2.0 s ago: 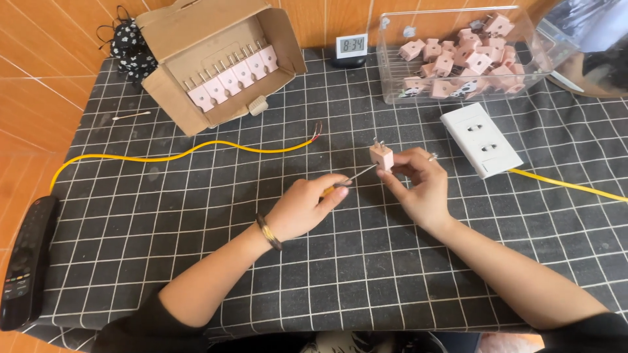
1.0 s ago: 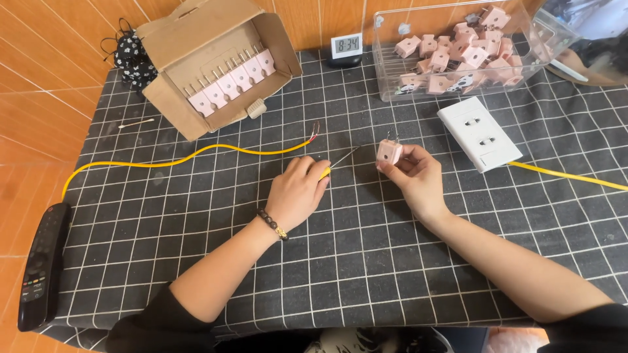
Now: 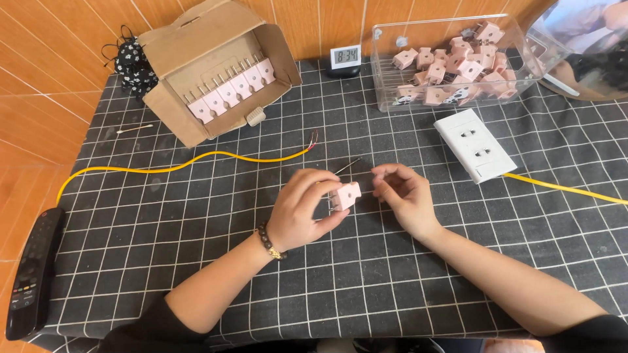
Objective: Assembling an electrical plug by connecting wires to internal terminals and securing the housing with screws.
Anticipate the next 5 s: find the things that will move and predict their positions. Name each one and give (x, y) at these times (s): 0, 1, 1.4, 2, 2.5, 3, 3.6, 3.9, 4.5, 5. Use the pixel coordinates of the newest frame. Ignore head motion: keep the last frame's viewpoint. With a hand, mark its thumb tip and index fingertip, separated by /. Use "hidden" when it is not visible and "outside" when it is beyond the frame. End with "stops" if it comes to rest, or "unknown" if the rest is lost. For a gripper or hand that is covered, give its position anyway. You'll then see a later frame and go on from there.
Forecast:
yellow-handled screwdriver: (337, 172) (337, 172) (337, 172) (333, 179) (335, 188) (329, 180) (325, 173) (337, 185) (330, 183) (330, 183)
pink two-pin plug: (346, 195) (354, 191) (357, 186) (363, 180) (363, 180) (363, 177) (362, 178) (378, 161) (359, 192) (327, 170)
left hand: (347, 208)/(346, 187) (342, 201)/(345, 179) (333, 192)/(339, 177) (332, 188)/(334, 171) (334, 193)/(331, 182) (329, 189)/(325, 182) (322, 182)/(320, 177) (333, 193)/(336, 180) (349, 203)/(360, 183) (320, 179)/(320, 163)
right hand: (375, 184)/(372, 172) (359, 202)/(365, 186) (361, 191)/(358, 178) (367, 188)/(371, 178) (366, 193)/(378, 187) (363, 190)/(380, 191) (369, 179)/(379, 189) (391, 161)/(385, 177) (361, 201)/(364, 189) (371, 198)/(368, 183)

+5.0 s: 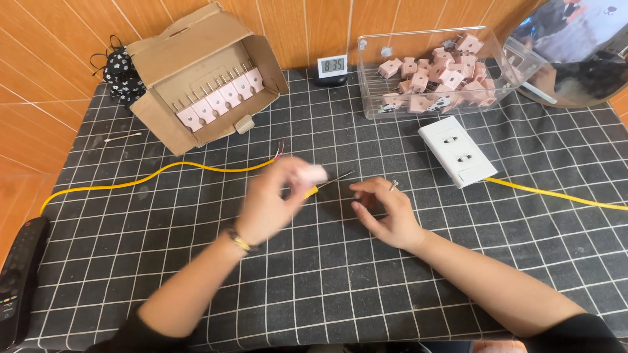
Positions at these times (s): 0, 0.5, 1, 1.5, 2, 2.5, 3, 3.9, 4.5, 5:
yellow-handled screwdriver: (317, 188) (317, 188) (317, 188) (317, 188) (317, 188) (317, 188) (317, 188) (317, 188) (261, 185) (279, 183)
pink two-pin plug: (311, 176) (192, 96) (178, 93) (164, 90) stops
pink two-pin plug: (390, 68) (390, 68) (390, 68) (390, 68) (390, 68) (390, 68) (390, 68) (359, 118) (363, 172) (364, 165)
left hand: (305, 185)/(305, 169) (191, 99)/(183, 90) (183, 103)/(183, 102) (194, 101)/(189, 103) (251, 139)/(252, 132) (313, 195)/(324, 185) (310, 197)/(321, 181) (310, 196)/(322, 181) (300, 174)/(294, 161) (306, 195)/(310, 178)
right hand: (356, 203)/(352, 188) (350, 206)/(344, 204) (345, 210)/(340, 210) (346, 213)/(340, 213) (346, 214)/(339, 214) (342, 216)/(337, 215) (406, 66)/(388, 53) (362, 131)/(367, 115) (361, 184)/(359, 173) (374, 167)/(351, 159)

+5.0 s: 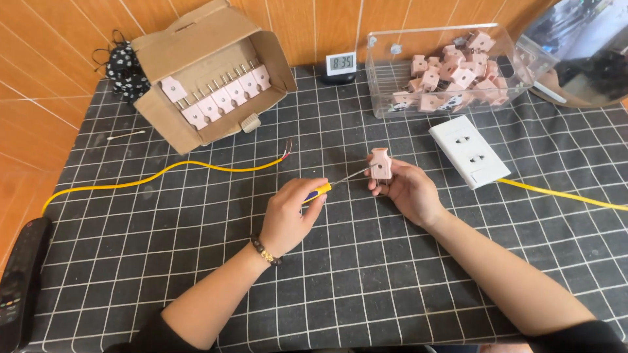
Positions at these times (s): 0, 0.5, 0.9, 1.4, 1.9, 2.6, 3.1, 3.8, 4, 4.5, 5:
left hand: (323, 196)/(327, 178) (325, 197)/(329, 184) (326, 200)/(330, 187) (327, 203)/(329, 188) (318, 196)/(317, 166) (320, 193)/(323, 169) (318, 189)/(322, 180) (323, 200)/(329, 183) (324, 199)/(332, 187) (322, 196)/(329, 185) (314, 184)/(325, 190)
right hand: (392, 166)/(367, 158) (393, 166)/(368, 160) (391, 167)/(369, 161) (377, 176)/(368, 157) (376, 179)/(373, 155) (383, 177)/(380, 154) (378, 183)/(374, 158) (394, 168)/(369, 159) (395, 167)/(369, 159) (386, 173)/(369, 159) (379, 185)/(375, 159)

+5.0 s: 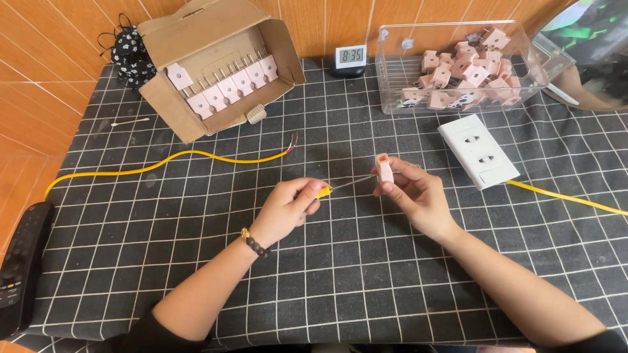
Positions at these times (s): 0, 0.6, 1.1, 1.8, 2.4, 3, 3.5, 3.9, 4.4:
left hand: (317, 183)/(328, 189) (315, 181)/(325, 183) (323, 189)/(323, 169) (310, 179)/(319, 184) (323, 191)/(324, 175) (313, 179)/(320, 182) (313, 180)/(320, 186) (317, 182)/(322, 184) (324, 193)/(326, 173)

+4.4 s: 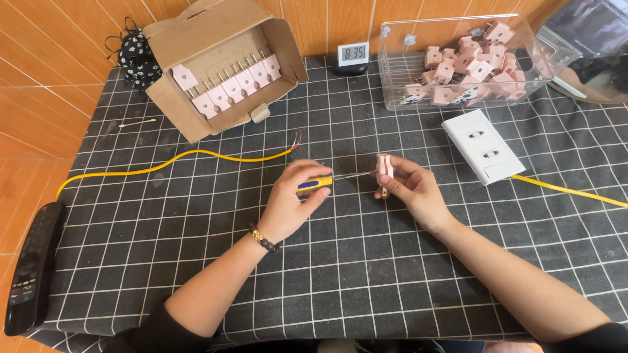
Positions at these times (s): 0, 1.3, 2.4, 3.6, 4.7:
left hand: (326, 188)/(328, 168) (323, 184)/(329, 174) (324, 185)/(327, 166) (327, 184)/(325, 170) (325, 186)/(329, 181)

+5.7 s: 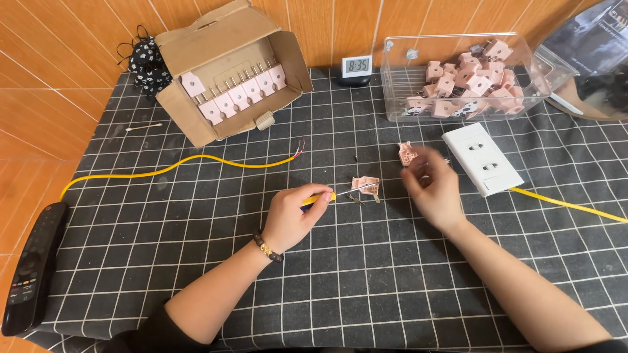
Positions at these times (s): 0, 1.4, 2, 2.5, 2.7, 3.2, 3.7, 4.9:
small metal plug pin: (376, 195) (394, 179) (395, 177) (394, 176) (385, 180) stops
right hand: (406, 174)/(412, 149) (393, 180)/(393, 179) (395, 180)/(394, 174) (392, 180)/(393, 173) (388, 183)/(388, 176) (390, 186)/(390, 177) (390, 180)/(391, 174) (391, 179)/(387, 174)

